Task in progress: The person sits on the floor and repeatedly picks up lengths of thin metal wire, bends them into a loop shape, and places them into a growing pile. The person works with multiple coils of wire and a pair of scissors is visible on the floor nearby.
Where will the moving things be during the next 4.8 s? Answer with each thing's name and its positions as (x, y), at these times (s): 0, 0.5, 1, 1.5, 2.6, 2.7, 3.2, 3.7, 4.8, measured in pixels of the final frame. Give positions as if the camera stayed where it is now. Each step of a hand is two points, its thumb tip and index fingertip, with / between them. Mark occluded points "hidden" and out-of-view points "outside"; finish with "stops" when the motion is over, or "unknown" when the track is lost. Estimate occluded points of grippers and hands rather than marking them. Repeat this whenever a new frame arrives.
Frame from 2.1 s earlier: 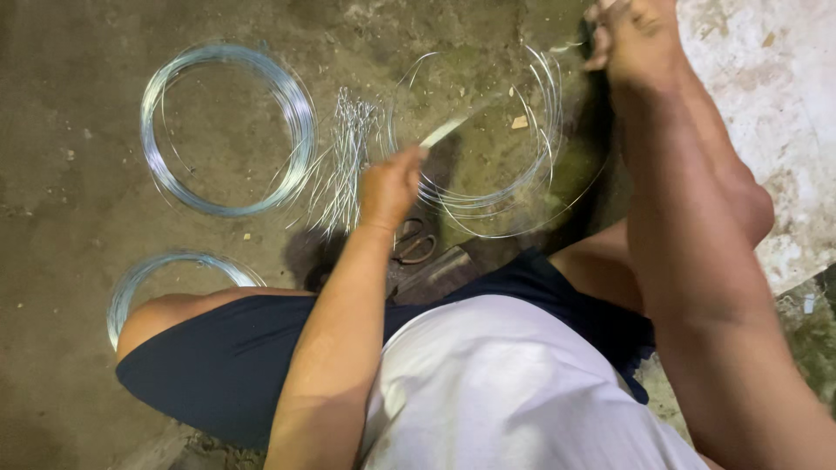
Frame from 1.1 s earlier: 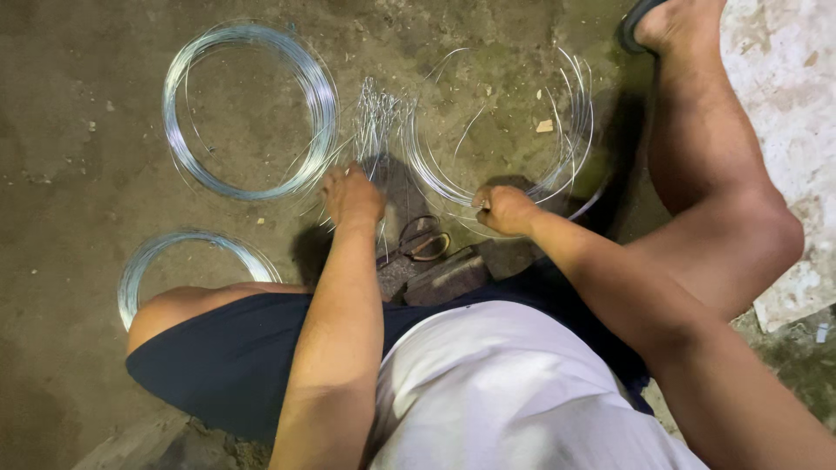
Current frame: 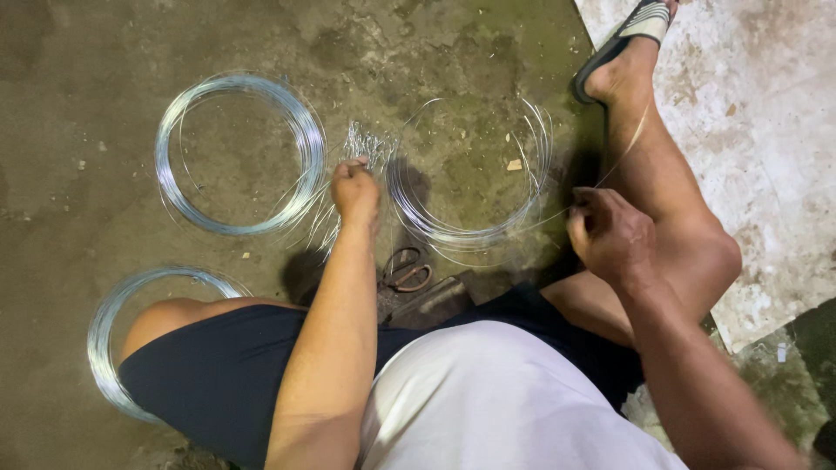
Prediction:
thin silver wire length: (546, 221) (476, 305) (473, 266) (462, 282) (433, 213) (433, 216) (461, 177) (502, 187) (489, 164)
left hand: (355, 160)/(367, 157) (437, 153)/(449, 147) (476, 175)/(479, 168) (478, 179)/(488, 192) (416, 135)/(427, 139) (417, 136)/(428, 141) (340, 115)/(351, 120) (333, 125)/(347, 139) (501, 196)/(497, 183)
right hand: (575, 213)/(576, 195) (487, 214)/(475, 194) (501, 155)/(499, 144) (488, 174)/(483, 177) (440, 209)/(436, 213) (441, 212)/(438, 217) (515, 207)/(518, 202) (547, 216)/(557, 213) (511, 198)/(509, 199)

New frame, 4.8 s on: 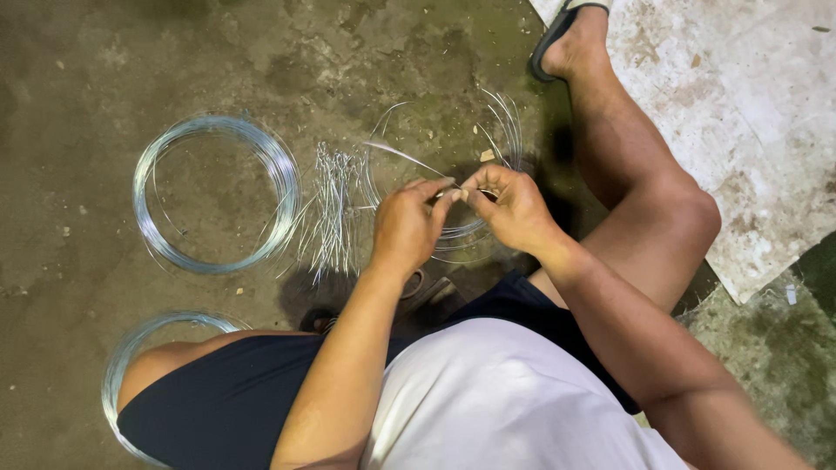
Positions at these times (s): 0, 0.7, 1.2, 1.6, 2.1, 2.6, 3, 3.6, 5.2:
thin silver wire length: (425, 167) (431, 178) (441, 169) (429, 151) (453, 164) (449, 186) (397, 102) (440, 170) (326, 173)
left hand: (454, 194)/(449, 182) (450, 195)/(452, 192) (447, 198)/(443, 198) (453, 200)/(452, 213) (458, 202)/(454, 199) (459, 202)/(454, 219) (453, 204)/(448, 205) (457, 204)/(457, 217) (316, 219)/(318, 213)
right hand: (468, 193)/(466, 194) (469, 198)/(463, 200) (462, 202)/(459, 200) (473, 212)/(469, 198) (476, 203)/(473, 210) (471, 221)/(469, 211) (472, 200)/(468, 203) (464, 211)/(468, 207) (464, 210)/(449, 211)

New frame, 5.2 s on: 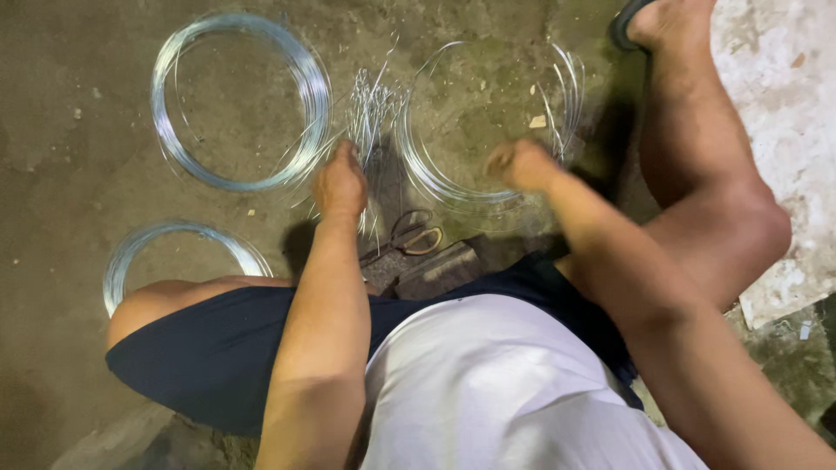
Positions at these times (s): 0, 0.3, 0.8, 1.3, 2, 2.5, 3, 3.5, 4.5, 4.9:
thin silver wire length: hidden (473, 211) (474, 209) (502, 202) (563, 218) (491, 281) (450, 245) (451, 231) (476, 246) (470, 220)
left hand: (350, 155)/(353, 148) (344, 190)/(338, 182) (358, 185)/(345, 167) (448, 180)/(448, 188) (353, 111)/(363, 104) (420, 112)/(435, 99) (443, 119)/(455, 120) (473, 137)/(488, 135) (497, 155)/(507, 163) (495, 153)/(503, 162)
right hand: (507, 177)/(490, 173) (476, 237)/(472, 233) (482, 223)/(480, 216) (475, 225)/(478, 217) (611, 203)/(614, 190) (526, 195)/(517, 169) (461, 276)/(445, 273) (498, 196)/(492, 167) (517, 151)/(516, 145) (512, 146)/(509, 133)

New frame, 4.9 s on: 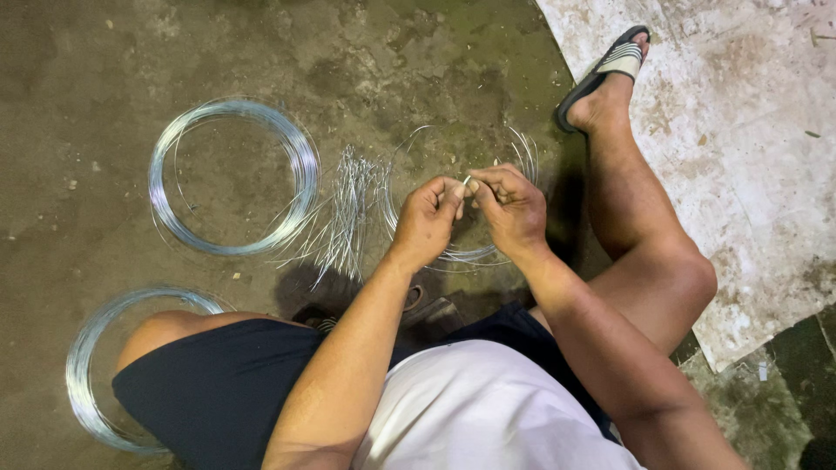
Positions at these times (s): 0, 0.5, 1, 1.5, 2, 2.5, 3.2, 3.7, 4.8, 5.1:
thin silver wire length: (444, 248) (418, 230) (409, 237) (398, 207) (418, 208) (425, 197) (451, 179) (427, 171) (441, 135) (453, 118)
left hand: (461, 191)/(468, 199) (409, 159)/(419, 162) (413, 160)/(423, 165) (323, 131)/(332, 133) (278, 126)/(293, 141) (305, 122)/(316, 124) (479, 210)/(479, 198) (471, 203)/(473, 200) (477, 213)/(472, 218) (483, 221)/(475, 224)
right hand: (474, 185)/(470, 175) (427, 239)/(418, 242) (423, 235)/(418, 241) (468, 235)/(470, 235) (518, 245)/(527, 243) (514, 229)/(516, 231) (489, 212)/(489, 212) (487, 211)/(480, 214) (498, 212)/(488, 213) (498, 220)/(492, 223)

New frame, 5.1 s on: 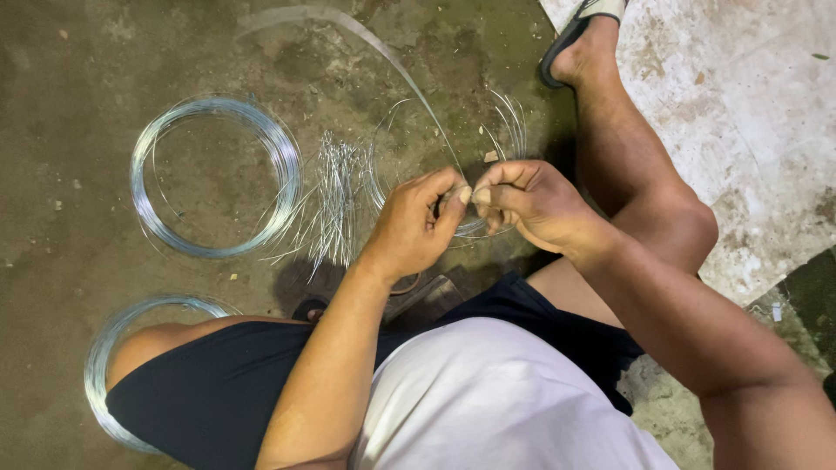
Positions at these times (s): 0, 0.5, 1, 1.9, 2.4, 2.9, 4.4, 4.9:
thin silver wire length: (418, 94) (407, 97) (415, 92) (483, 180) (466, 192) (334, 183) hidden hidden
thin silver wire length: hidden hidden hidden hidden hidden hidden (533, 210) (473, 274)
left hand: (463, 199)/(455, 203) (463, 190)/(464, 199) (464, 190)/(460, 195) (466, 196)/(467, 182) (453, 212)/(458, 199) (324, 209)/(327, 203) (337, 146)/(339, 134) (372, 138)/(385, 127)
right hand: (481, 195)/(475, 200) (488, 204)/(487, 180) (477, 189)/(476, 193) (509, 179)/(510, 182) (553, 68)/(555, 88) (471, 222)/(471, 213) (563, 168)/(564, 161) (491, 194)/(473, 178)

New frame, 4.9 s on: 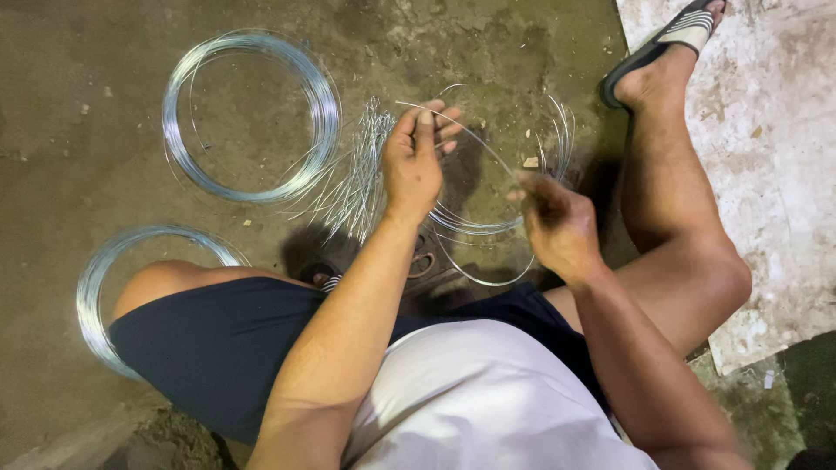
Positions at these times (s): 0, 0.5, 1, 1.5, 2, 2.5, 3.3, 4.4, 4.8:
thin silver wire length: (494, 283) (457, 216) (471, 230) (455, 205) (461, 179) (493, 169) (500, 117) (514, 174) (496, 159)
left hand: (425, 116)/(442, 107) (473, 131)/(482, 123) (489, 145)/(493, 138) (460, 120)/(474, 115) (403, 95)/(415, 88) (327, 84)/(348, 93) (469, 126)/(452, 115) (517, 178)/(520, 174) (515, 187)/(514, 188)
right hand: (531, 205)/(518, 184) (498, 186)/(497, 159) (504, 141)/(507, 115) (464, 207)/(463, 191) (504, 202)/(506, 195) (598, 199)/(627, 203) (553, 167)/(554, 169) (533, 188)/(526, 189) (526, 191)/(521, 193)

